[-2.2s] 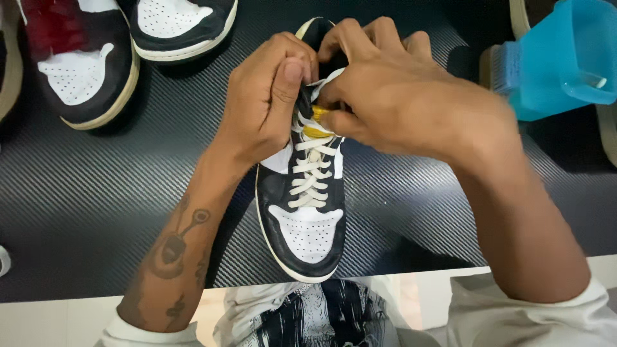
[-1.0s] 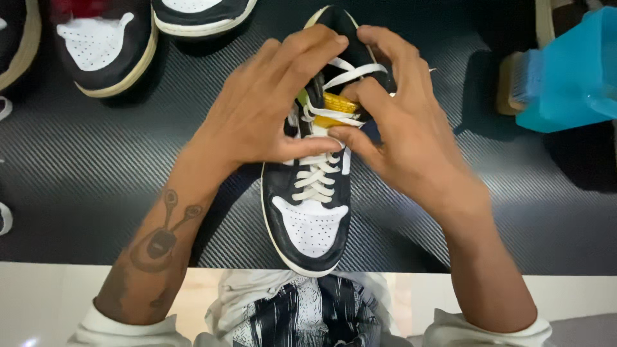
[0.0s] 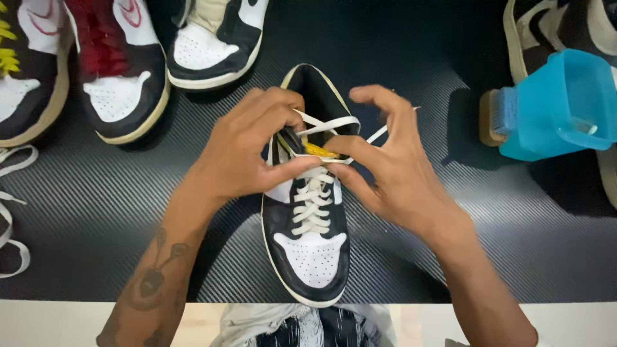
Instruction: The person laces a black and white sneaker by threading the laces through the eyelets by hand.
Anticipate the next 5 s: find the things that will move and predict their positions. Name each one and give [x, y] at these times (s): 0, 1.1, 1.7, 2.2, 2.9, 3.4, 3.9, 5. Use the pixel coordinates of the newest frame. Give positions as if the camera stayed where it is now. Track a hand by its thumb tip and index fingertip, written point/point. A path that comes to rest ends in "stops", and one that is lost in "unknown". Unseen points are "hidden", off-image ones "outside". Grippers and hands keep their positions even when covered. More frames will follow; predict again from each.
threaded white shoelace: [313, 173] [317, 172] [317, 173] [326, 174] [325, 176] [328, 167] [323, 171] [322, 163]
left hand: [320, 161]/[297, 130] [319, 134]/[321, 111] [329, 124]/[333, 106] [336, 110]/[338, 104] [329, 99]/[321, 92] [343, 113]/[338, 101] [315, 90]/[310, 84] [293, 87]/[295, 85]
right hand: [330, 165]/[328, 142] [341, 112]/[340, 107] [334, 137]/[335, 113] [366, 129]/[363, 114] [341, 141]/[356, 92] [386, 98]/[384, 87] [318, 142]/[333, 138] [408, 228]/[400, 235]

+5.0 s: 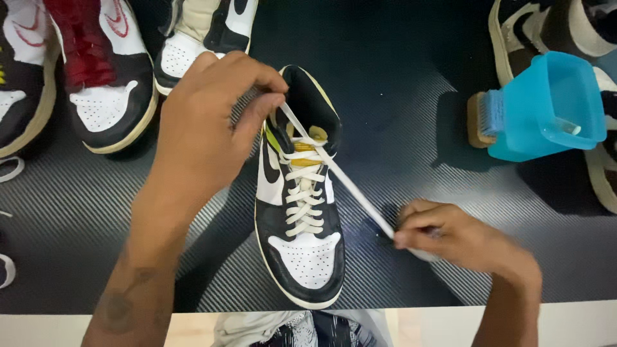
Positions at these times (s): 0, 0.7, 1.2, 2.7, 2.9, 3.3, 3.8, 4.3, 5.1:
left hand: [276, 94]/[279, 91] [307, 129]/[303, 135] [303, 120]/[288, 121] [308, 124]/[292, 61] [313, 124]/[317, 119] [307, 111]/[299, 118] [312, 115]/[305, 120] [302, 104]/[287, 116] [292, 76]/[280, 88]
right hand: [399, 231]/[392, 239] [328, 170]/[338, 191] [325, 202]/[341, 227] [330, 123]/[324, 110] [326, 131]/[333, 111] [315, 129]/[319, 109] [326, 128]/[318, 124] [317, 143]/[315, 137] [330, 197]/[324, 196]

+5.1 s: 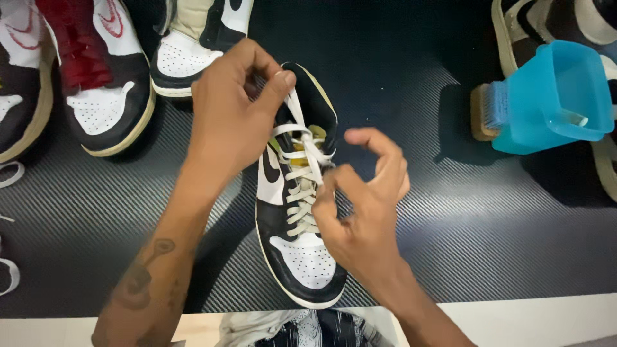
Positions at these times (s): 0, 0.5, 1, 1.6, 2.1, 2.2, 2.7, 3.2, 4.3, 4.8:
left hand: [288, 74]/[276, 87] [285, 132]/[272, 107] [297, 120]/[291, 121] [277, 128]/[286, 95] [275, 118]/[293, 107] [274, 118]/[294, 113] [271, 111]/[286, 114] [293, 85]/[309, 87] [267, 163]/[296, 139] [314, 161]/[287, 91]
right hand: [328, 197]/[323, 196] [327, 189]/[334, 166] [351, 161]/[347, 155] [323, 135]/[301, 121] [313, 164]/[306, 131] [296, 169]/[301, 125] [320, 113]/[334, 97] [308, 137]/[305, 125] [331, 88]/[314, 59] [342, 85]/[327, 52]

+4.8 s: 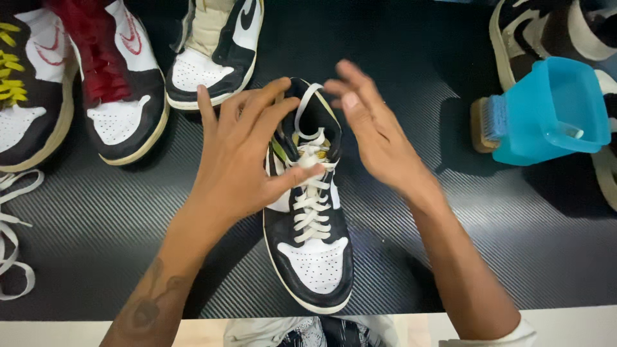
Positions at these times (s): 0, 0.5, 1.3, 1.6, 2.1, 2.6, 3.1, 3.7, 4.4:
black and white high-top sneaker, laced: [308, 200] [307, 199] [301, 197] [306, 195] [311, 204] [322, 194] [297, 198] [230, 219] [163, 201]
left hand: [322, 170]/[297, 104] [311, 142]/[298, 98] [304, 144]/[290, 94] [304, 136]/[303, 112] [304, 135]/[300, 135] [317, 175]/[279, 165] [300, 228]/[231, 189] [217, 241]/[179, 191] [135, 214]/[111, 164]
right hand: [350, 99]/[335, 67] [346, 107]/[312, 91] [327, 113]/[314, 116] [336, 142]/[334, 114] [328, 155]/[328, 117] [309, 143]/[293, 96] [325, 216]/[321, 177] [231, 253]/[253, 196] [167, 227]/[185, 187]

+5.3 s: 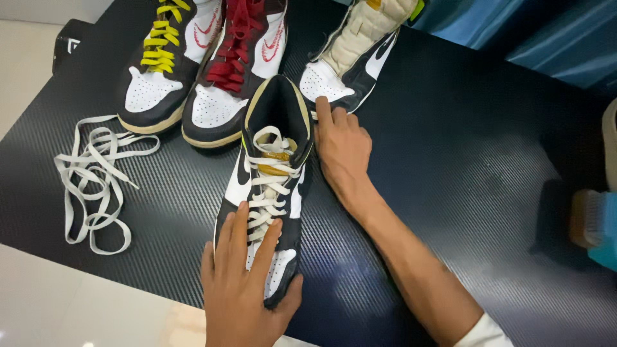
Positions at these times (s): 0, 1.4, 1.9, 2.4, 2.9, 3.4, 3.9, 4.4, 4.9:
black and white high-top sneaker, laced: [267, 193] [278, 141] [306, 79] [315, 64] [300, 123] stops
black and white high-top sneaker, unlaced: [357, 53] [359, 123] [383, 85] [388, 90] [360, 116] [372, 137] [381, 176] [432, 191] [460, 208]
loose white shoelace: [94, 181] [94, 181] [94, 181] [94, 181] [94, 181] [146, 198] [214, 211] [274, 207] [386, 235]
left hand: [299, 279]/[277, 223] [299, 240]/[295, 201] [320, 161]/[318, 130] [336, 173]/[337, 149] [166, 218]/[132, 193] [258, 239]/[270, 226] [358, 237]/[366, 234] [407, 259]/[414, 251] [372, 214]/[367, 217]
right hand: [319, 127]/[322, 102] [338, 220]/[337, 199] [345, 175]/[347, 150] [352, 185]/[355, 161] [344, 223]/[347, 190] [365, 240]/[361, 212] [405, 281]/[396, 259] [415, 301]/[414, 248] [590, 285]/[577, 315]

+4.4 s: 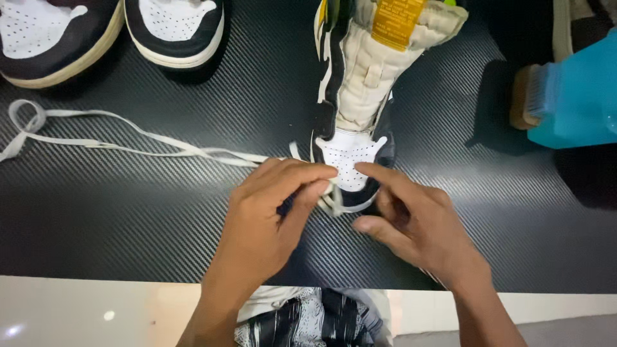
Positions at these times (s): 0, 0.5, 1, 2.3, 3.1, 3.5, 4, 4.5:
loose white shoelace: [178, 149] [318, 160] [317, 155] [371, 162] [375, 172] [378, 174] [389, 182] [393, 159]
left hand: [322, 183]/[335, 172] [259, 134]/[260, 140] [217, 122]/[215, 124] [375, 220]/[379, 208] [321, 198]/[334, 196] [322, 198]/[334, 206] [364, 146]/[383, 125] [386, 137]/[381, 133]
right hand: [354, 225]/[353, 169] [531, 176]/[517, 211] [542, 145]/[533, 165] [398, 220]/[390, 204] [512, 195]/[502, 205] [522, 194]/[542, 178] [409, 132]/[397, 145] [402, 147]/[396, 144]

